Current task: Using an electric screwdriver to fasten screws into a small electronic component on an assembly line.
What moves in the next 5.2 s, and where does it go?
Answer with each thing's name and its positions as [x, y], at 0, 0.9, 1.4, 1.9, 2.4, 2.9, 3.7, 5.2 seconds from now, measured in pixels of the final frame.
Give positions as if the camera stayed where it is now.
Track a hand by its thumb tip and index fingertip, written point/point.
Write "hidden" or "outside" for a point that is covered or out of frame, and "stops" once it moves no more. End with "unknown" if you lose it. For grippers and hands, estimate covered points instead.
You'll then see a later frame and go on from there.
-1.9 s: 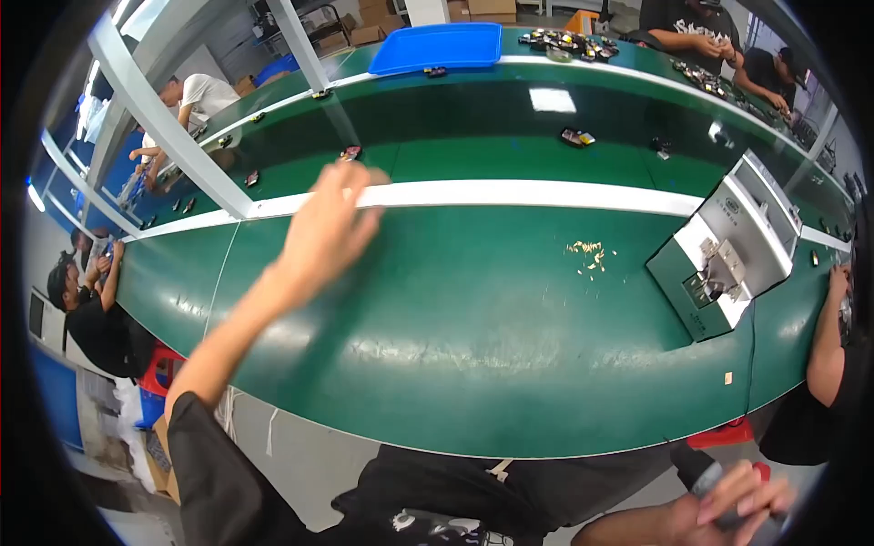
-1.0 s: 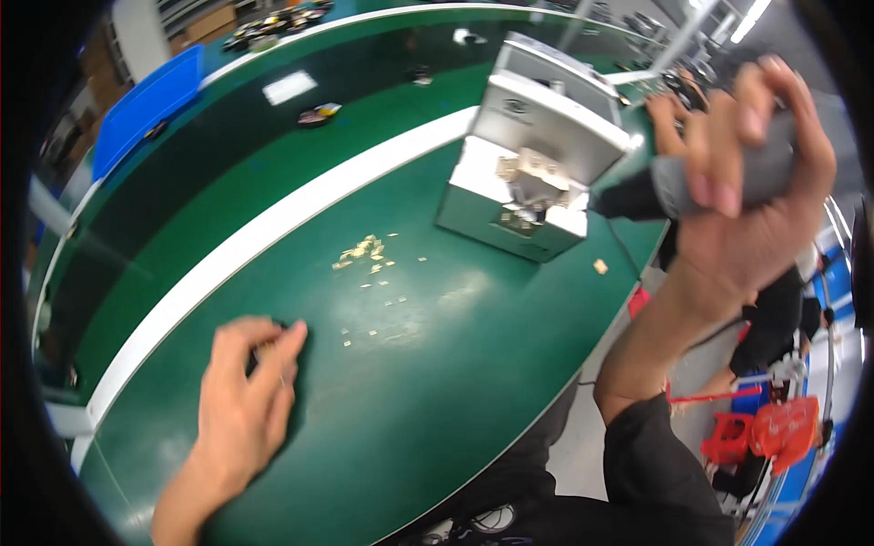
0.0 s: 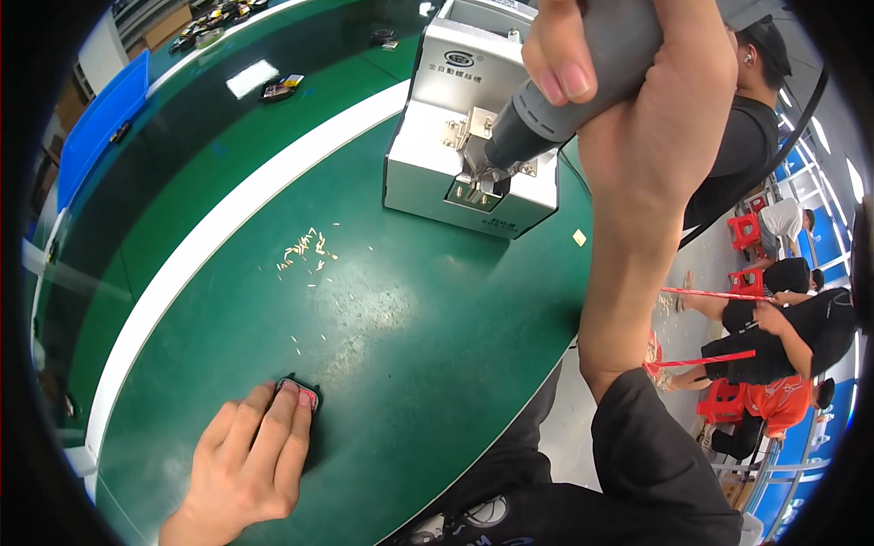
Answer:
grey electric screwdriver: [580, 75] [552, 63] [378, 203] [390, 364] [383, 382] [374, 405] [836, 149] [617, 30]
small black case with pink circuit board: [294, 400] [307, 379] [244, 364] [294, 400] [295, 400] [294, 400] [298, 409] [305, 415]
left hand: [286, 426]/[293, 403] [303, 407]/[304, 406] [275, 383]/[275, 385] [318, 408]/[308, 413] [320, 402]/[312, 411] [319, 404]/[311, 417] [311, 422]/[310, 410] [313, 410]/[313, 405]

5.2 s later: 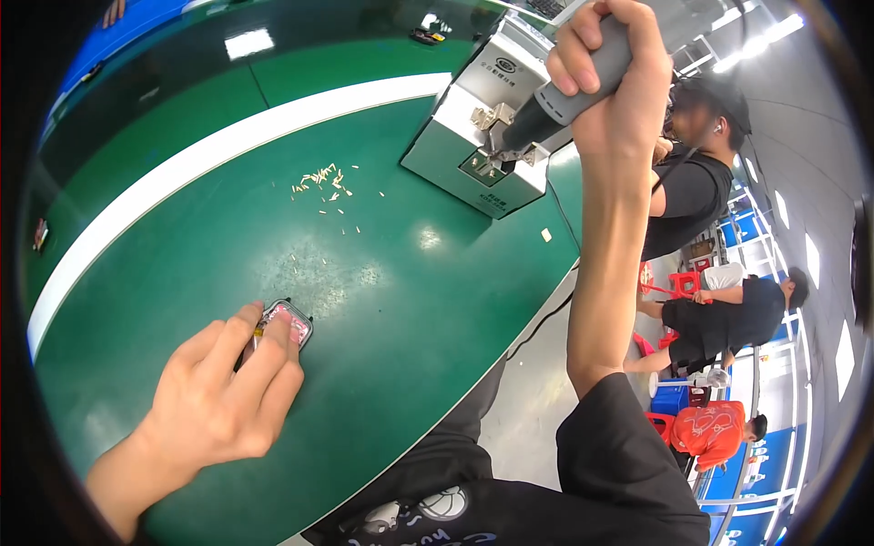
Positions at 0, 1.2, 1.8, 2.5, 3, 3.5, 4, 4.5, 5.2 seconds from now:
grey electric screwdriver: [594, 71] [178, 425] [321, 444] [642, 87] [582, 77] [618, 122] [666, 60] [607, 78] [428, 275]
small black case with pink circuit board: [281, 330] [194, 382] [241, 371] [182, 85] stops
small black case with pink circuit board: [40, 235] [40, 235] [40, 235] [69, 191] [148, 226] [266, 333] [294, 349] [299, 344] [274, 361]
left hand: [270, 354]/[274, 345] [220, 414]/[210, 400] [255, 401]/[253, 392] [78, 194]/[80, 171] [158, 257]/[155, 205] [257, 368]/[264, 340] [280, 382]/[302, 347] [284, 368]/[297, 352] [261, 385]/[269, 367]
right hand: outside/[605, 23] [122, 352]/[113, 351] [203, 392]/[280, 335] [689, 19]/[668, 46] outside/[598, 8] [690, 30]/[661, 63] [732, 27]/[719, 31] outside/[630, 13] [594, 102]/[452, 107]

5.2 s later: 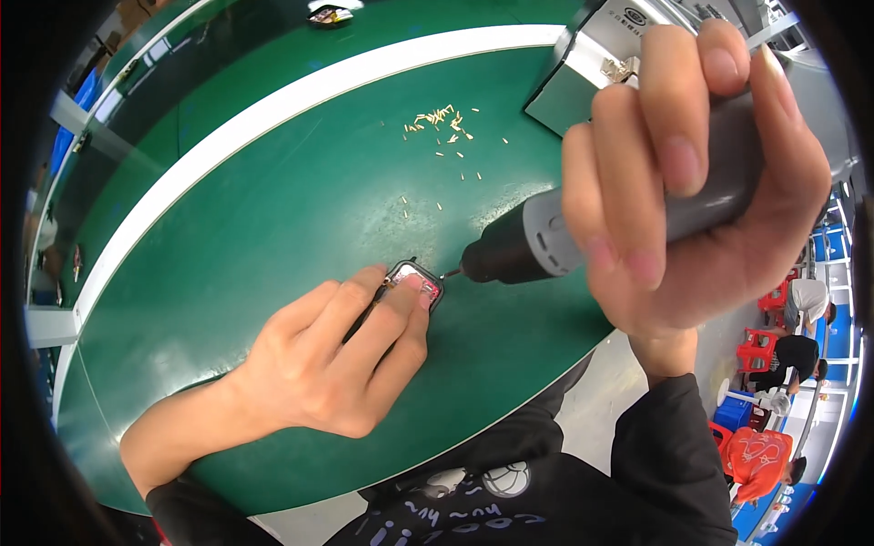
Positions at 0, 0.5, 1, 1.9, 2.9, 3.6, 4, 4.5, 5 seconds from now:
grey electric screwdriver: [655, 198] [646, 216] [636, 234] [745, 59] [645, 225] [621, 278] [792, 193] [765, 70] [726, 68]
small black case with pink circuit board: [411, 289] [427, 289] [430, 286] [446, 276] [431, 286] [439, 279] [234, 100] [243, 95] [243, 95]
small black case with pink circuit board: [76, 259] [76, 259] [76, 259] [76, 259] [76, 259] [76, 259] [76, 259] [114, 192] [433, 286]
left hand: [387, 316]/[404, 295] [403, 310]/[405, 308] [410, 311]/[409, 308] [411, 308]/[421, 293] [408, 314]/[420, 306] [422, 342]/[428, 321] [235, 121]/[252, 79] [127, 190]/[121, 170] [413, 338]/[408, 283]

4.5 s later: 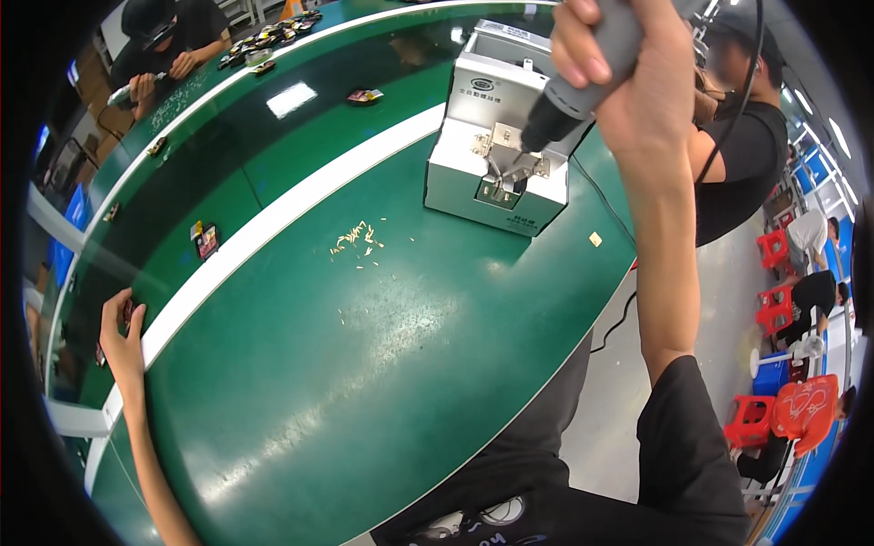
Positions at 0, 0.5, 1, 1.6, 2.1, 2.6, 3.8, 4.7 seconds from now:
grey electric screwdriver: [594, 66] [509, 113] [416, 343] [362, 393] [327, 415] [333, 410] [645, 53] [549, 94]
small black case with pink circuit board: [127, 314] [339, 368] [345, 386] [329, 397] [314, 408] [308, 407] [334, 403] [339, 397]
left hand: [135, 309]/[127, 293] [364, 407]/[345, 367] [343, 409]/[351, 380] [338, 415]/[339, 405] [331, 418]/[326, 418] [325, 419]/[328, 411] [344, 423]/[351, 398] [352, 411]/[352, 402]
right hand: outside/[597, 5] outside/[494, 54] [508, 233]/[378, 292] [413, 330]/[302, 360] [334, 363]/[287, 383] [335, 362]/[306, 376] unknown

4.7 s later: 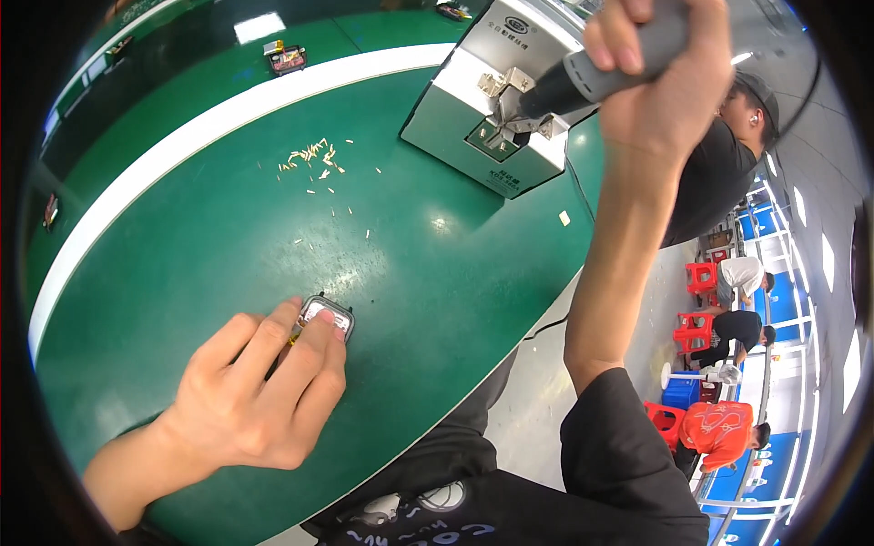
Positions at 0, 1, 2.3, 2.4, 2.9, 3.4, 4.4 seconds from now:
grey electric screwdriver: [621, 57] [467, 245] [713, 40] [703, 32] [590, 10] [545, 318] [405, 408]
small black case with pink circuit board: [324, 321] [291, 328] [141, 103] stops
small black case with pink circuit board: [51, 210] [51, 210] [75, 178] [82, 168] [196, 285] [259, 375] [251, 380]
left hand: [313, 349]/[317, 336] [297, 352]/[295, 347] [76, 193]/[75, 156] [79, 184]/[83, 152] [190, 312]/[223, 294] [272, 401]/[282, 365] [262, 381]/[246, 399]
right hand: outside [568, 124]/[473, 152] outside outside outside [769, 141]/[690, 123] [645, 229]/[405, 364]

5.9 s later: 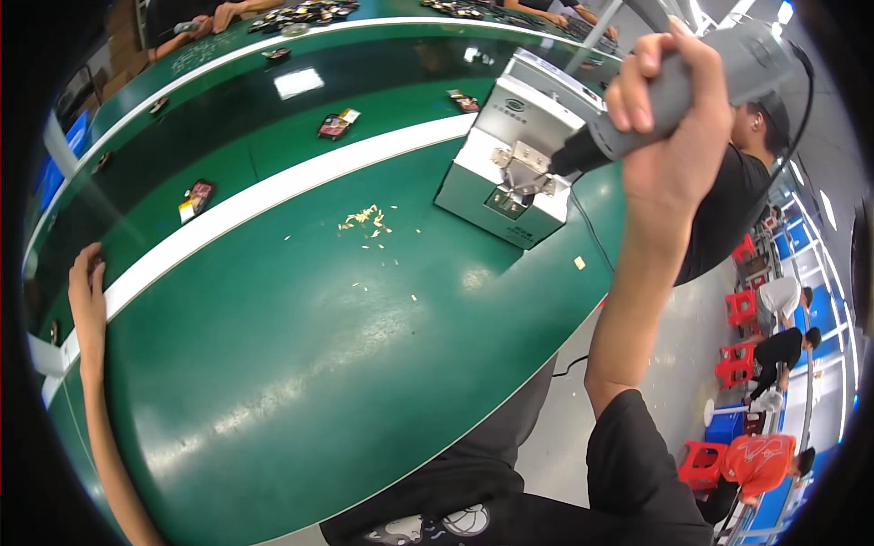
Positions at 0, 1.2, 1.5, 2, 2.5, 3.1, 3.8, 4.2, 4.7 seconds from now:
grey electric screwdriver: [655, 102] [508, 317] [452, 343] [411, 373] [346, 391] [710, 304] [717, 94] [673, 132] [596, 187]
small black case with pink circuit board: [94, 265] [356, 374] [341, 380] [318, 391] [294, 398] [194, 242] [152, 222] stops
small black case with pink circuit board: [55, 332] [55, 332] [55, 332] [55, 332] [55, 332] [55, 332] [59, 324] [62, 320] [355, 407]
left hand: [94, 265]/[93, 248] [346, 393]/[342, 387] [336, 401]/[338, 388] [321, 417]/[322, 398] [303, 422]/[300, 411] [178, 261]/[194, 230] [50, 312]/[47, 299] [64, 308]/[62, 286] [323, 419]/[347, 391]
right hand: [686, 35]/[661, 48] [619, 195]/[514, 255] [560, 227]/[431, 292] [495, 282]/[402, 330] [358, 290]/[328, 330] [766, 276]/[743, 269] [768, 60]/[743, 56] [786, 59]/[749, 52] [683, 8]/[652, 53]

